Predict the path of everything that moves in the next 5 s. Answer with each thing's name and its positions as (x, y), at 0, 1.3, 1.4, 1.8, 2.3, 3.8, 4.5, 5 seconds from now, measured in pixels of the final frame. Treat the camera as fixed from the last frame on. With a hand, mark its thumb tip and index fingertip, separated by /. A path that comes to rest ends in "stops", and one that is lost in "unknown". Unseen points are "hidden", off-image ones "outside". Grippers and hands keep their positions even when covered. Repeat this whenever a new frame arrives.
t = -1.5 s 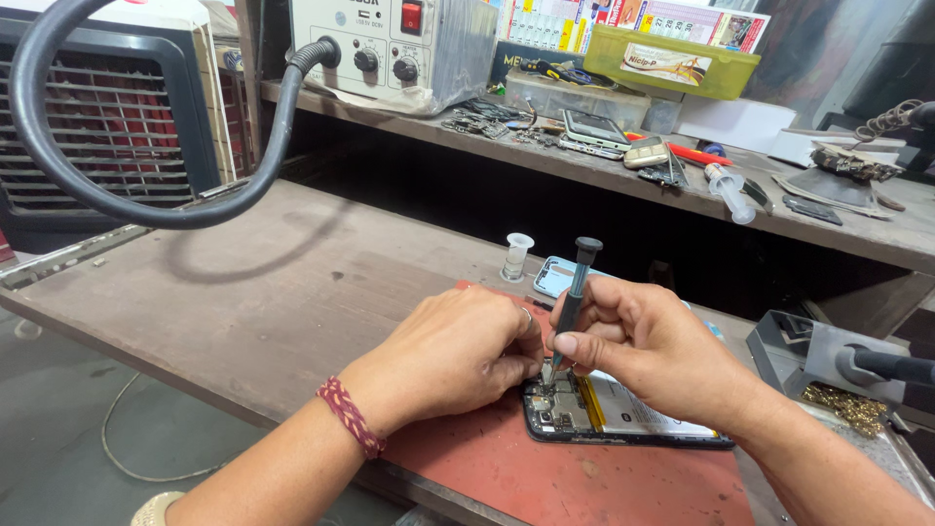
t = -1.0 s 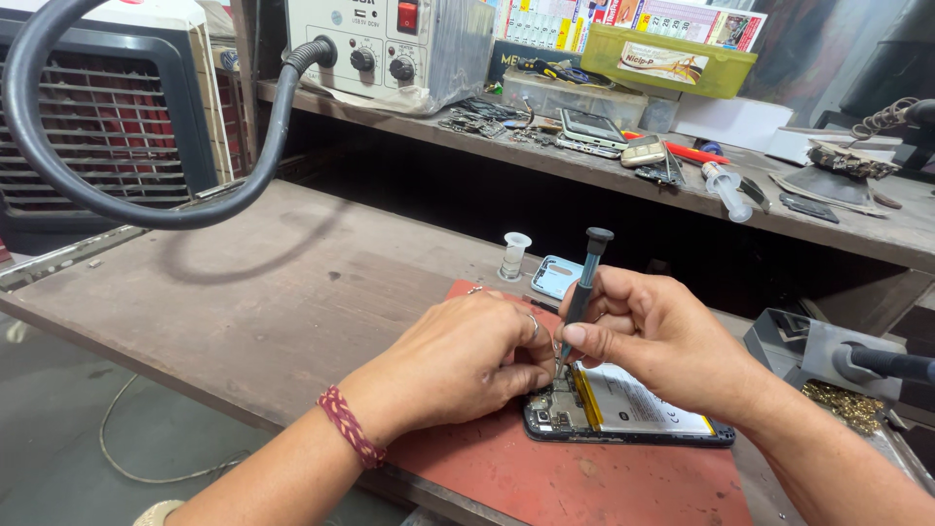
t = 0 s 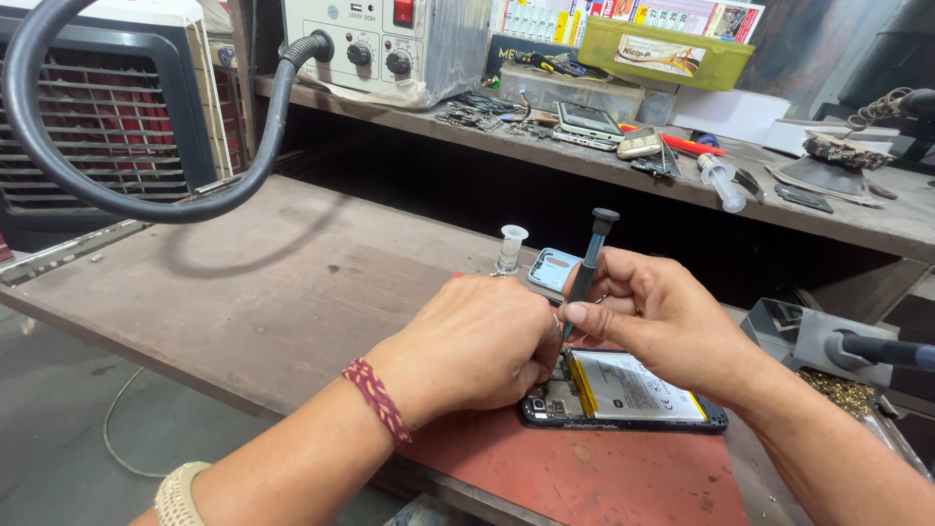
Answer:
black and teal precision screwdriver: (584, 279) (574, 289) (577, 290) (582, 279) (584, 284) (577, 292) (567, 299) (565, 300)
left hand: (524, 365)/(537, 375) (525, 377)/(529, 370) (524, 376)/(529, 372) (524, 377)/(526, 371) (531, 375)/(530, 372) (530, 357)/(534, 349) (526, 333)/(531, 329) (530, 328)/(530, 323)
right hand: (569, 313)/(557, 299) (562, 322)/(546, 295) (564, 322)/(546, 292) (570, 312)/(562, 299) (570, 316)/(555, 297) (566, 323)/(546, 297) (559, 331)/(536, 306) (557, 329)/(537, 306)

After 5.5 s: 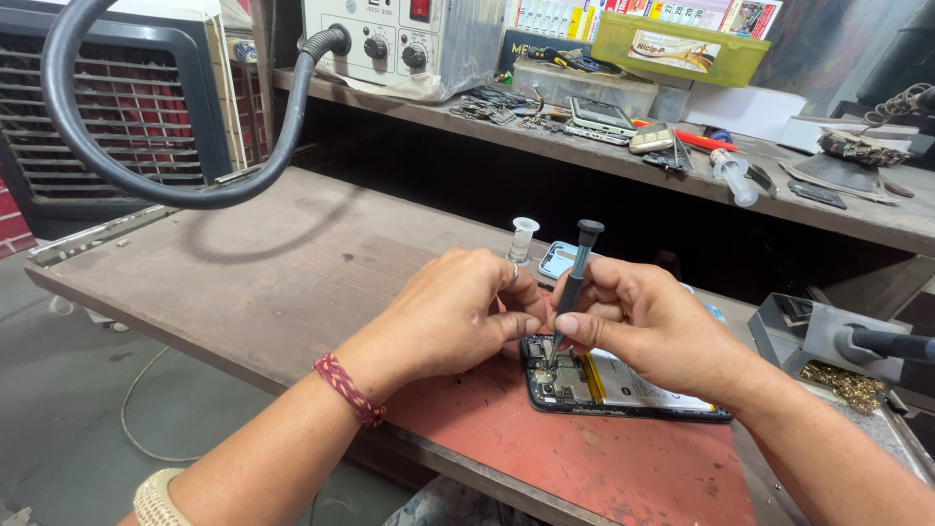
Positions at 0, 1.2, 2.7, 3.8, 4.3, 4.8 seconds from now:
black and teal precision screwdriver: (570, 292) (574, 291) (569, 297) (562, 292) (561, 294) (587, 267)
left hand: (533, 325)/(535, 323) (524, 342)/(536, 335) (588, 272)/(584, 259) (565, 282)/(577, 267) (584, 285)/(576, 269) (544, 344)/(542, 331)
right hand: (562, 323)/(542, 298) (565, 319)/(549, 298) (567, 329)/(550, 302) (560, 331)/(542, 304) (556, 335)/(548, 309) (580, 304)/(574, 296)

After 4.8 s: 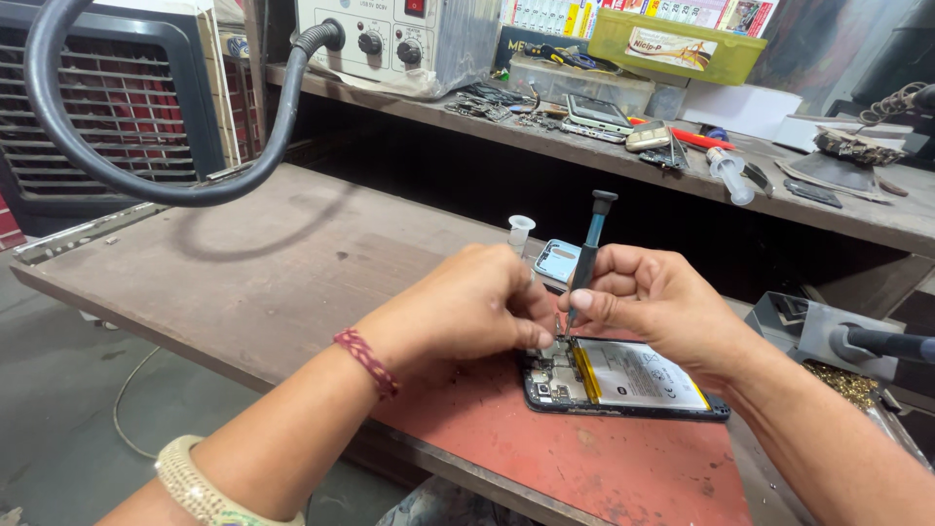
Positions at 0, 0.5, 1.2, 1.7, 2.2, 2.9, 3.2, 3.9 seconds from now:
black and teal precision screwdriver: (586, 263) (584, 271) (571, 246) (559, 250) (554, 255) stops
opened smartphone with exposed battery and board: (622, 377) (622, 377) (622, 377) (622, 377) (622, 377) (631, 364) (630, 358) (623, 353)
left hand: (542, 341)/(539, 327) (536, 355)/(545, 357) (545, 321)/(547, 320) (544, 323)/(546, 324) (535, 323)/(537, 324) stops
right hand: (578, 301)/(572, 292) (573, 299)/(568, 291) (574, 292)/(560, 283) (573, 296)/(556, 250) (577, 350)/(559, 326) (602, 410)/(549, 323) (589, 385)/(544, 302) (592, 380)/(562, 296)

